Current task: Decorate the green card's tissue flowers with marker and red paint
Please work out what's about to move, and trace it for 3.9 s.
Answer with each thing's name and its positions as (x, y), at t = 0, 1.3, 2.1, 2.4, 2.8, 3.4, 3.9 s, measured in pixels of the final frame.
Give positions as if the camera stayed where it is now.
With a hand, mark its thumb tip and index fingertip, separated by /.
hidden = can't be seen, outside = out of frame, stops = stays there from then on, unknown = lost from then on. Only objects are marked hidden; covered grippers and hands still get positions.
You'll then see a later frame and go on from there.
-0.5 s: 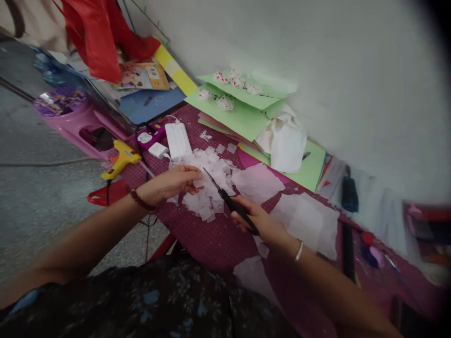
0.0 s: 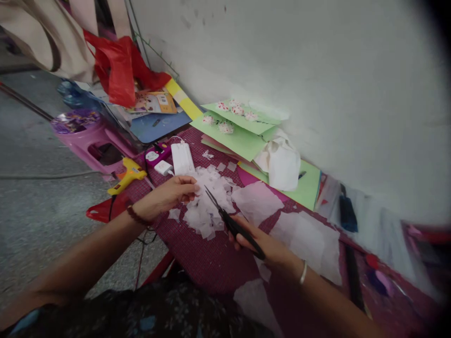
black scissors: (228, 220) (231, 213) (345, 337) outside (290, 296) (238, 239) (238, 242)
white tissue strip: (261, 266) (261, 266) (261, 266) (277, 255) (231, 222) (206, 216) (207, 215)
right hand: (235, 233)/(223, 220) (248, 221)/(229, 223) outside/(333, 335) outside (292, 328)/(272, 273) (245, 259)/(233, 246) (247, 262)/(233, 247)

